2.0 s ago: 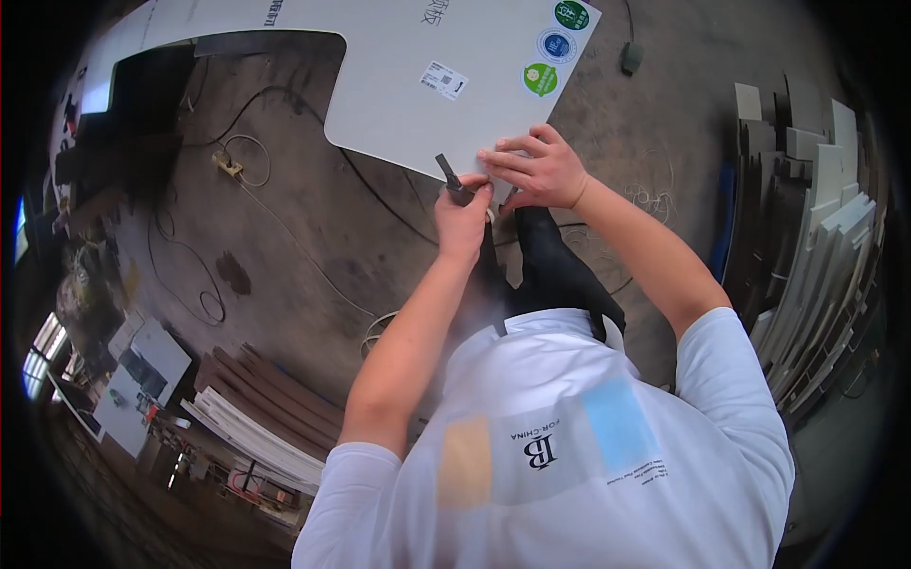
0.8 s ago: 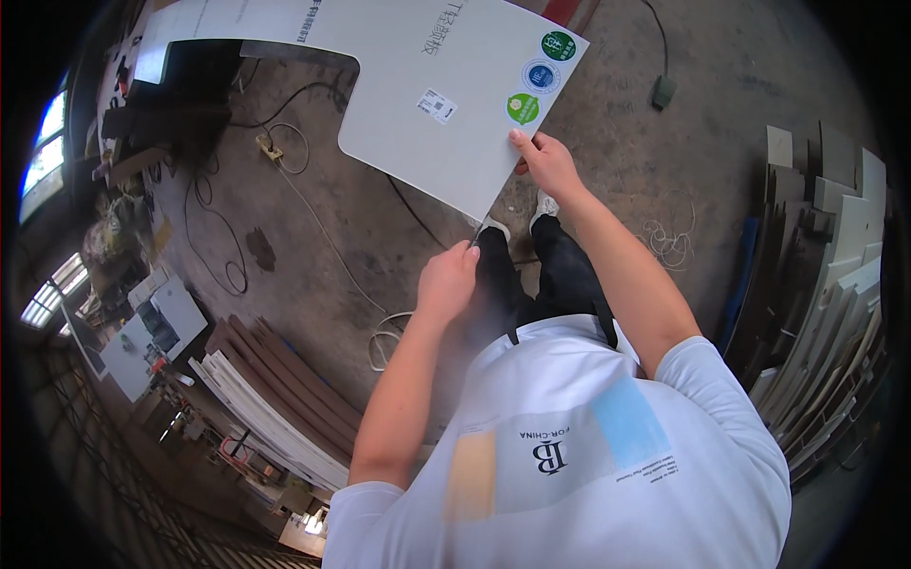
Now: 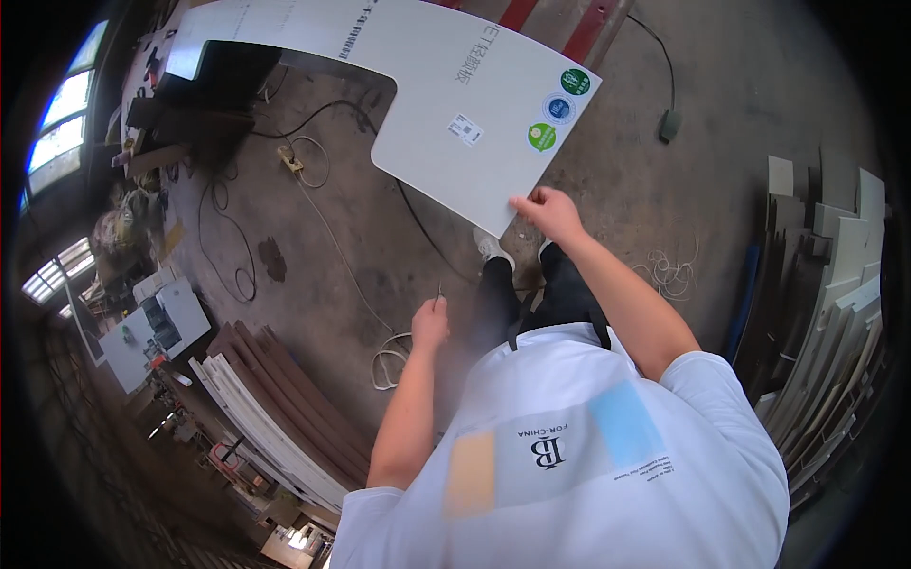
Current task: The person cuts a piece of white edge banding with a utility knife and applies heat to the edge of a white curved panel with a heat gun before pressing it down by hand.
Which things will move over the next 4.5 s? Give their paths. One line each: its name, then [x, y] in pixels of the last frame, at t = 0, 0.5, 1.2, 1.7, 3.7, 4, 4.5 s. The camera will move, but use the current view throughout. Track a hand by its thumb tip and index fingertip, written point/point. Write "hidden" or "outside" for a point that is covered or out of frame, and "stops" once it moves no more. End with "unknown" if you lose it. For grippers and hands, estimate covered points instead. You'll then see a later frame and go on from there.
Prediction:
black utility knife: [437, 294] hidden hidden [218, 233] [170, 85] stops
left hand: [443, 297]/[449, 312] [408, 299]/[416, 300] [302, 269]/[313, 266] [220, 234]/[224, 228] [169, 87]/[171, 91] stops
right hand: [515, 200]/[527, 209] [537, 213]/[540, 221] [480, 189]/[493, 195] [291, 105]/[302, 107] [238, 45]/[258, 51] stops

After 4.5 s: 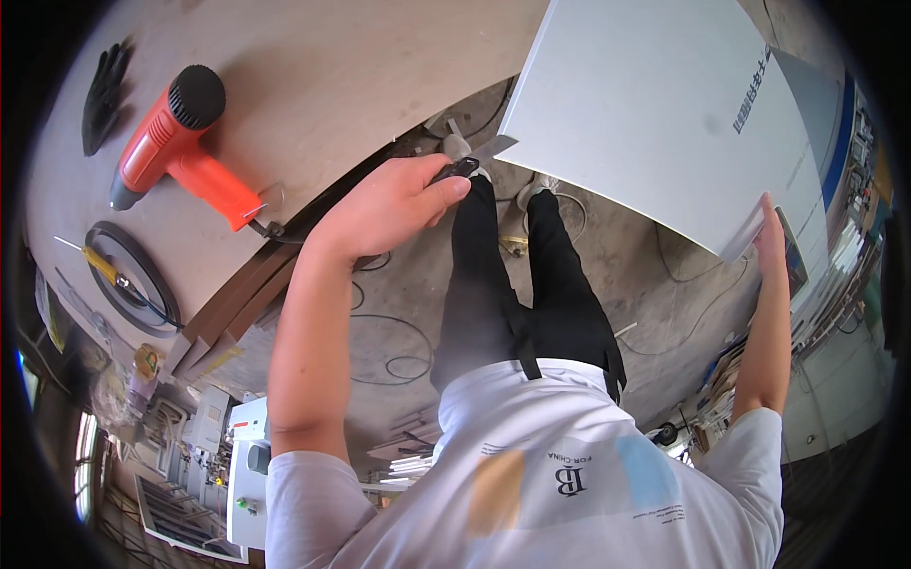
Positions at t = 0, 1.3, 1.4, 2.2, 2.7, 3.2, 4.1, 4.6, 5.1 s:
black utility knife: [463, 166] [477, 171] [480, 172] [551, 201] [587, 211] [611, 216] [648, 233] [664, 240] [679, 246]
left hand: [464, 183]/[437, 206] [479, 193]/[444, 213] [483, 194]/[450, 214] [552, 218]/[521, 229] [591, 228]/[561, 237] [616, 234]/[587, 243] [652, 249]/[627, 256] [667, 254]/[646, 262] [682, 259]/[664, 266]
right hand: [767, 192]/[758, 197] [764, 195]/[760, 202] [764, 195]/[760, 202] [761, 193]/[755, 201] [759, 190]/[753, 202] [755, 189]/[750, 207] [746, 195]/[747, 215] [744, 198]/[745, 206] [739, 199]/[742, 199]

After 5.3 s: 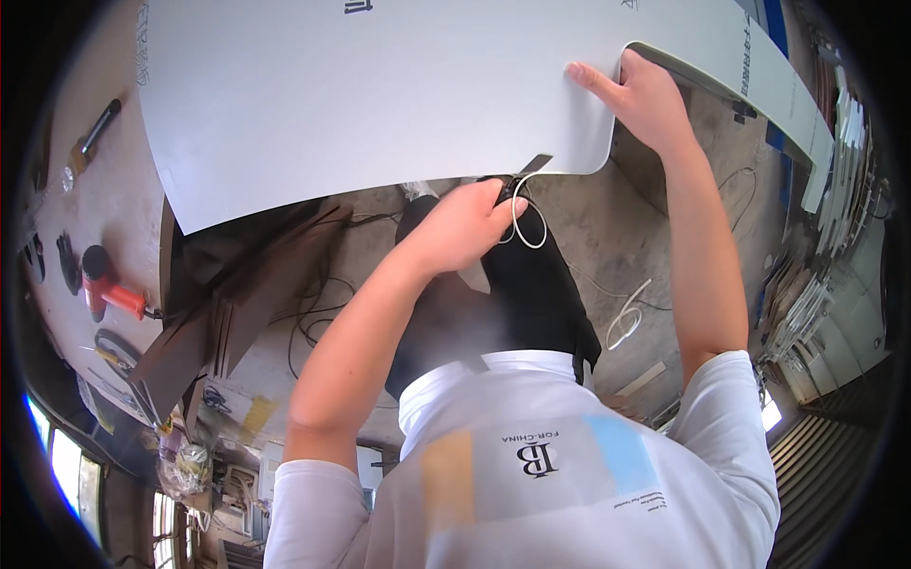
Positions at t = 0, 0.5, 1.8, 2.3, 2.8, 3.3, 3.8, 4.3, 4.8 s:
black utility knife: [511, 186] [528, 190] [576, 187] [572, 179] [583, 173] [596, 154] [599, 131] [598, 107] [603, 91]
left hand: [522, 201]/[497, 222] [541, 203]/[517, 224] [594, 199]/[590, 217] [594, 188]/[590, 205] [604, 173]/[611, 188] [614, 149]/[627, 158] [618, 125]/[628, 138] [617, 103]/[628, 118] [624, 85]/[632, 107]
right hand: [566, 72]/[613, 80] [561, 77]/[617, 84] [615, 50]/[629, 60] outside outside outside outside stops

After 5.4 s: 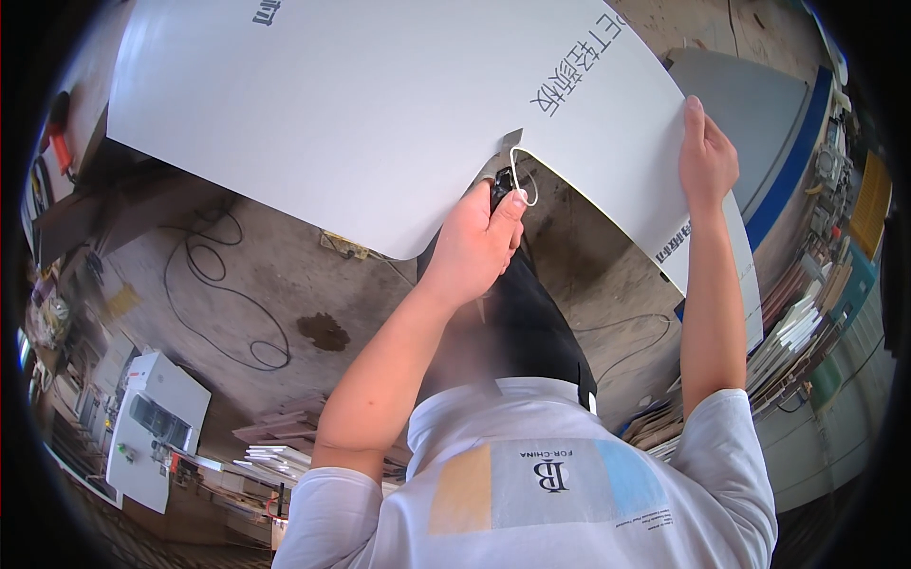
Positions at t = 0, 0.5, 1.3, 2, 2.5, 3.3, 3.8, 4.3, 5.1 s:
black utility knife: [503, 181] [508, 181] [526, 192] [554, 212] [575, 229] [605, 258] [617, 266] [628, 274] [610, 279]
left hand: [522, 192]/[519, 214] [523, 196]/[514, 218] [533, 211]/[509, 227] [560, 231]/[531, 237] [579, 248]/[551, 252] [609, 273]/[585, 274] [630, 300]/[628, 288] [629, 289]/[605, 290] [611, 296]/[590, 296]
right hand: [693, 99]/[687, 112] [690, 100]/[682, 120] [684, 100]/[676, 129] [682, 96]/[678, 124] [681, 93]/[676, 124] [678, 91]/[669, 120] [659, 89]/[651, 118] [741, 240]/[766, 231] [730, 289]/[744, 283]

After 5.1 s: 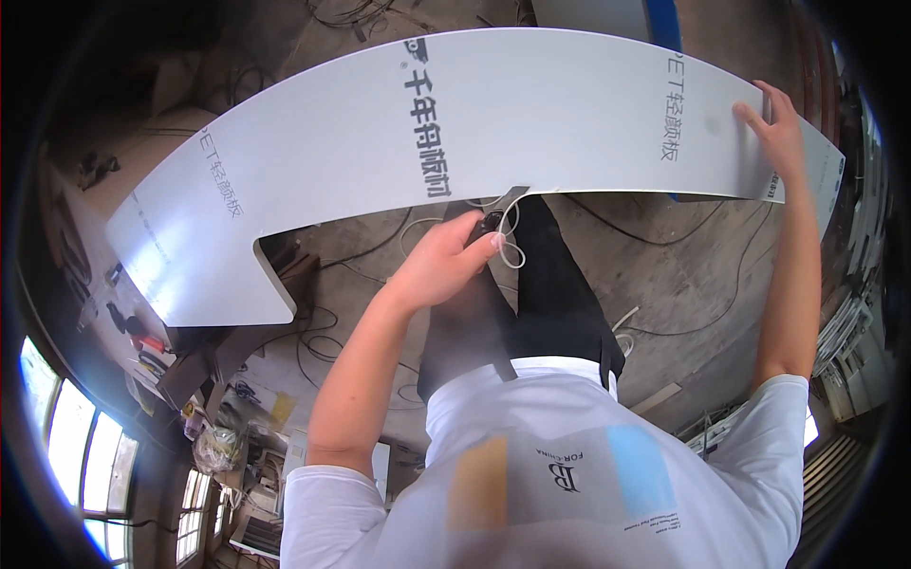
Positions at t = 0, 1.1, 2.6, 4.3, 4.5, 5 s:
black utility knife: [491, 219] [464, 208] [462, 207] [476, 204] [480, 203] [492, 205]
left hand: [497, 238]/[481, 250] [469, 224]/[470, 235] [462, 224]/[464, 232] [475, 224]/[477, 230] [480, 225]/[483, 225] [493, 228]/[494, 227]
right hand: [738, 103]/[758, 82] [467, 203]/[440, 202] [466, 201]/[442, 198] [483, 198]/[457, 187] [489, 199]/[462, 190] [502, 198]/[477, 192]

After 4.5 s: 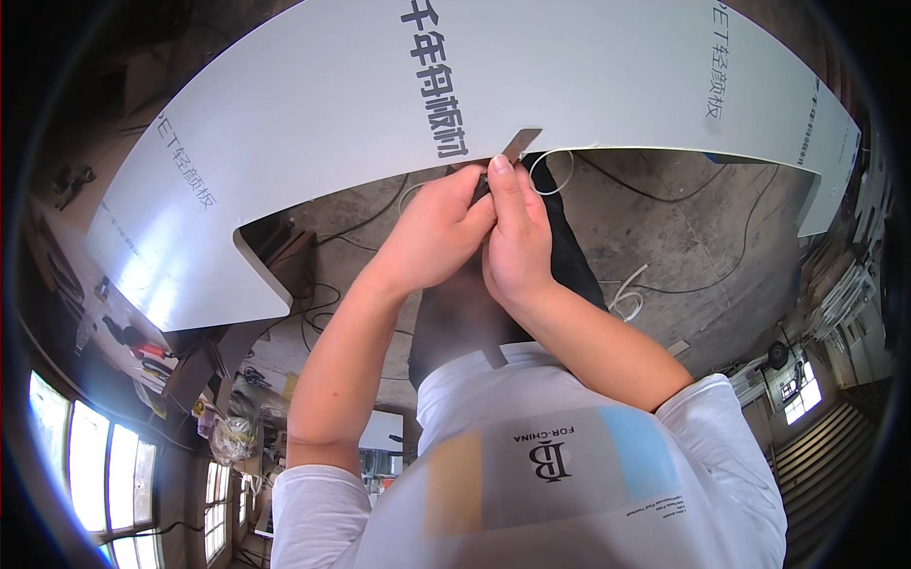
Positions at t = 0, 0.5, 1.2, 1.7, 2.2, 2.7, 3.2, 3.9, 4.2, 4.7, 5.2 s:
black utility knife: [495, 165] [510, 167] [492, 186] [531, 164] [535, 165] [579, 160] [617, 162] [662, 157] [685, 158] [694, 154] [685, 149]
left hand: [498, 191]/[500, 190] [514, 193]/[513, 191] [503, 204]/[497, 220] [542, 181]/[512, 201] [545, 186]/[514, 206] [585, 183]/[553, 201] [621, 186]/[590, 198] [669, 183]/[643, 195] [692, 177]/[666, 189] [701, 175]/[679, 187] [691, 169]/[671, 183]
right hand: [508, 159]/[474, 150] [524, 158]/[493, 152] [536, 258]/[532, 255] [766, 85]/[790, 45] [761, 85]/[781, 40] [759, 83]/[782, 42] [756, 93]/[787, 50] [750, 86]/[785, 47] [748, 84]/[783, 44] [817, 139]/[828, 129] [812, 213]/[798, 202]

